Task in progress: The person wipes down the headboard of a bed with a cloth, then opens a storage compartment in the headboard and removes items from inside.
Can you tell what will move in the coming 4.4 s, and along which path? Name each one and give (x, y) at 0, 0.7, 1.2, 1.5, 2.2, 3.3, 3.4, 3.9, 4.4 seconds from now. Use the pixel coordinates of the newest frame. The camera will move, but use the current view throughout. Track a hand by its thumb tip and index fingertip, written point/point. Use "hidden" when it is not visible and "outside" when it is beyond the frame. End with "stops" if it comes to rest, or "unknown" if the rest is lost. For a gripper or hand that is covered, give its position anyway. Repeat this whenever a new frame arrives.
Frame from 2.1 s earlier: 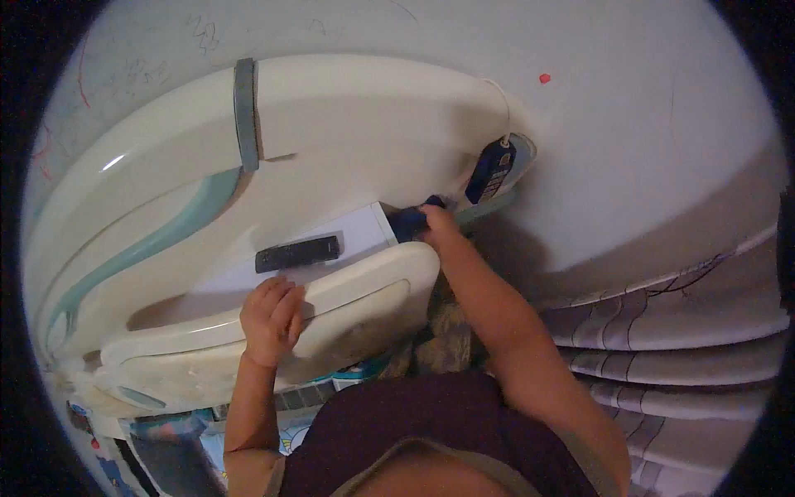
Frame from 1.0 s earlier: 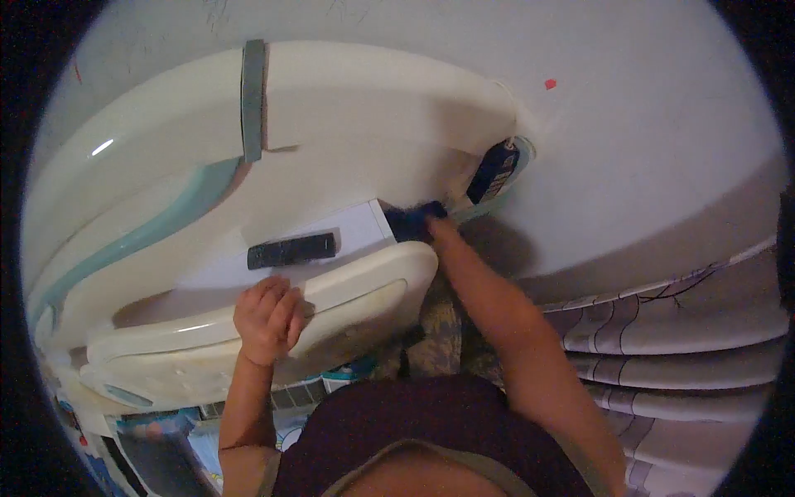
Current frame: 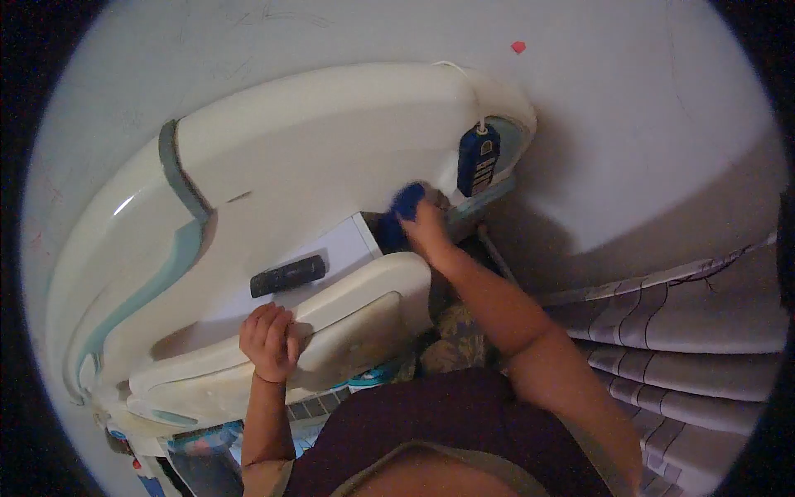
blue cleaning cloth: (400, 214) (267, 225) (244, 253) (381, 213) (311, 259) (163, 376) (163, 376) (191, 343) (165, 346)
black remote control: (288, 276) (288, 276) (288, 276) (291, 274) (200, 294) (276, 262) (309, 235) (327, 230) (288, 284)
left hand: (292, 327)/(288, 314) (294, 332)/(285, 319) (287, 331)/(280, 320) (279, 316)/(270, 296) (185, 337)/(175, 322) (242, 344)/(227, 324) (236, 328)/(220, 313) (195, 345)/(194, 330) (154, 366)/(151, 364)
right hand: (398, 214)/(415, 198) (311, 189)/(333, 172) (267, 217)/(272, 202) (410, 174)/(421, 161) (349, 246)/(353, 226) (226, 303)/(230, 283) (248, 268)/(256, 252) (270, 257)/(277, 241) (252, 323)/(231, 308)

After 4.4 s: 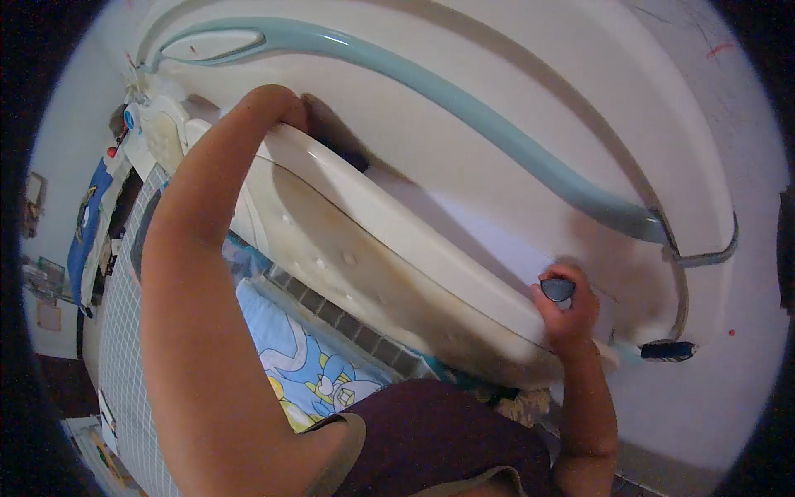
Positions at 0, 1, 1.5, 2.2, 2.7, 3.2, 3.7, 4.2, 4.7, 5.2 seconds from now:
blue cleaning cloth: (338, 147) (193, 87) (209, 102) (236, 126) (333, 137) (572, 287) (691, 393) (636, 356) (679, 479) hidden
black remote control: (558, 290) (535, 281) (557, 277) (535, 258) (648, 369) (653, 427) (657, 412) (571, 282) (592, 325) (616, 386)
left hand: (294, 142)/(287, 135) (180, 79)/(181, 74) (205, 97)/(203, 101) (247, 121)/(243, 120) (319, 158)/(312, 145) (554, 301)/(563, 295) (662, 317)/(673, 310) (605, 255)/(635, 229) (665, 372)/(679, 353) (594, 488)/(649, 459)
right hand: (535, 295)/(551, 271) (520, 281)/(528, 260) (540, 277)/(549, 264) (529, 267)/(545, 244) (625, 345)/(650, 344) (641, 410)/(662, 411) (648, 411)/(660, 405) (567, 289)/(572, 271) (626, 405)/(634, 383) (668, 489)/(661, 483)

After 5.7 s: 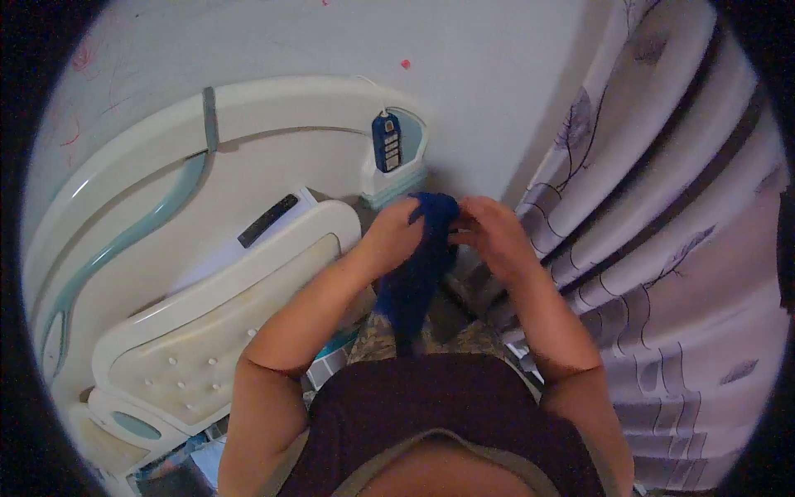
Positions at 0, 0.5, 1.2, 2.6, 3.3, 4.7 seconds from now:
blue cleaning cloth: (420, 258) (432, 246) (422, 196) (417, 196) (411, 211) (415, 189)
left hand: (421, 222)/(426, 213) (435, 210)/(425, 218) (343, 142)/(348, 145) (281, 133)/(285, 136) (418, 148)/(417, 133) (401, 153)/(406, 150)
right hand: (468, 203)/(454, 207) (461, 209)/(455, 209) (540, 134)/(531, 123) (546, 145)/(546, 154) (437, 146)/(434, 137) (441, 132)/(439, 141)

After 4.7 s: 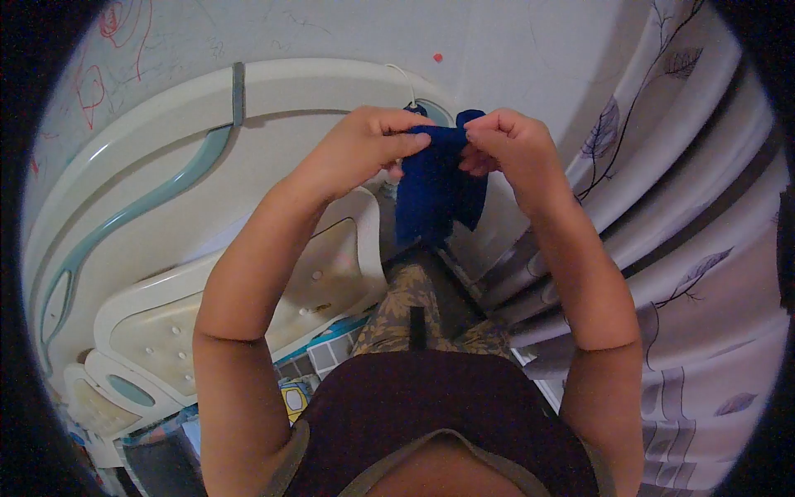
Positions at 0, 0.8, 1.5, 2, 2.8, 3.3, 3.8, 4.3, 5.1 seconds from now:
blue cleaning cloth: (439, 180) (420, 166) (421, 142) (410, 138) (442, 182) (422, 168) (415, 160) (436, 199) (350, 225)
left hand: (428, 143)/(433, 141) (309, 94)/(314, 96) (290, 70)/(298, 66) (282, 78)/(289, 73) (467, 145)/(448, 122) (431, 105)/(435, 100) (335, 100)/(351, 91) (370, 173)/(428, 162) (297, 218)/(310, 196)
right hand: (470, 126)/(467, 135) (540, 145)/(524, 112) (549, 119)/(548, 111) (566, 136)/(573, 141) (474, 110)/(463, 116) (455, 181)/(432, 183) (468, 144)/(454, 149) (456, 148)/(440, 140) (417, 176)/(405, 168)

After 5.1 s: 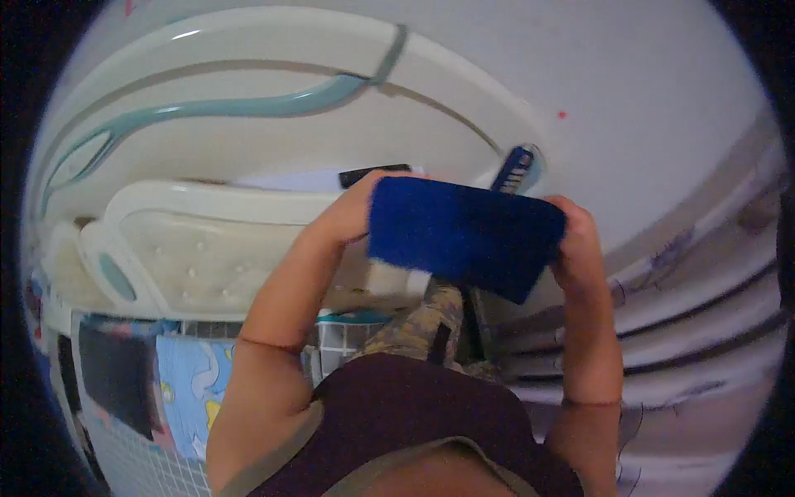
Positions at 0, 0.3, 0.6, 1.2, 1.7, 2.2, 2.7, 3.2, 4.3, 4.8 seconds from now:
blue cleaning cloth: (465, 234) (463, 222) (457, 220) (351, 183) (295, 143) (230, 137) (144, 135) (343, 126) (251, 140) (214, 141)
left hand: (422, 204)/(440, 190) (408, 198)/(420, 194) (402, 181)/(416, 186) (341, 181)/(341, 170) (322, 140)/(281, 134) (255, 131)/(218, 130) (154, 132)/(129, 145) (375, 133)/(325, 123) (259, 146)/(221, 140) (219, 148)/(189, 142)
right hand: (537, 219)/(529, 208) (530, 207)/(523, 190) (520, 203)/(512, 192) (391, 222)/(377, 199) (439, 207)/(426, 207) (448, 199)/(434, 201) (477, 211)/(465, 209) (443, 212)/(434, 210) (475, 213)/(465, 211) (467, 220)/(458, 217)

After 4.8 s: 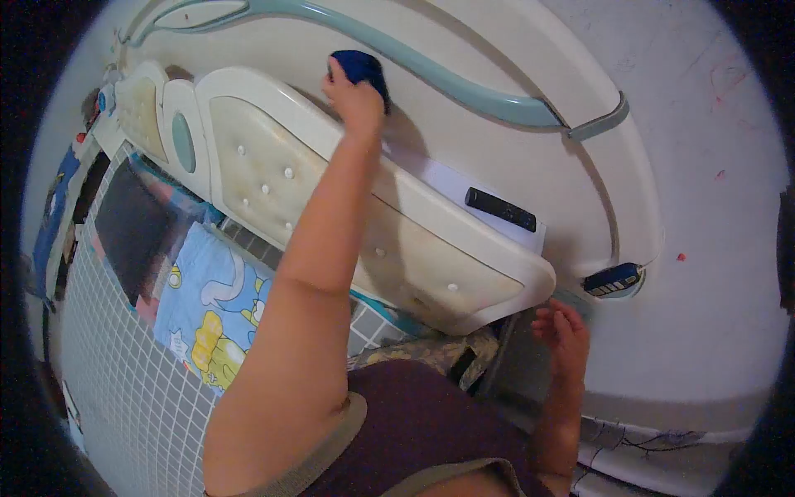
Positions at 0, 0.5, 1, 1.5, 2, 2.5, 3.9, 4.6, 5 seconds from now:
blue cleaning cloth: (360, 75) (393, 95) (347, 72) (341, 89) (343, 54) (292, 32) (188, 55) (214, 70) (238, 39)
left hand: (362, 86)/(331, 60) (390, 103)/(360, 73) (349, 79)/(322, 59) (340, 87)/(319, 90) (360, 65)/(320, 43) (298, 40)/(270, 27) (188, 53)/(181, 48) (218, 63)/(216, 68) (235, 42)/(231, 35)
right hand: (559, 313)/(552, 303) (559, 316)/(553, 307) (562, 323)/(558, 314) (558, 317)/(553, 310) (544, 288)/(538, 281) (573, 223)/(566, 208) (533, 4)/outside (519, 5)/outside (518, 4)/outside

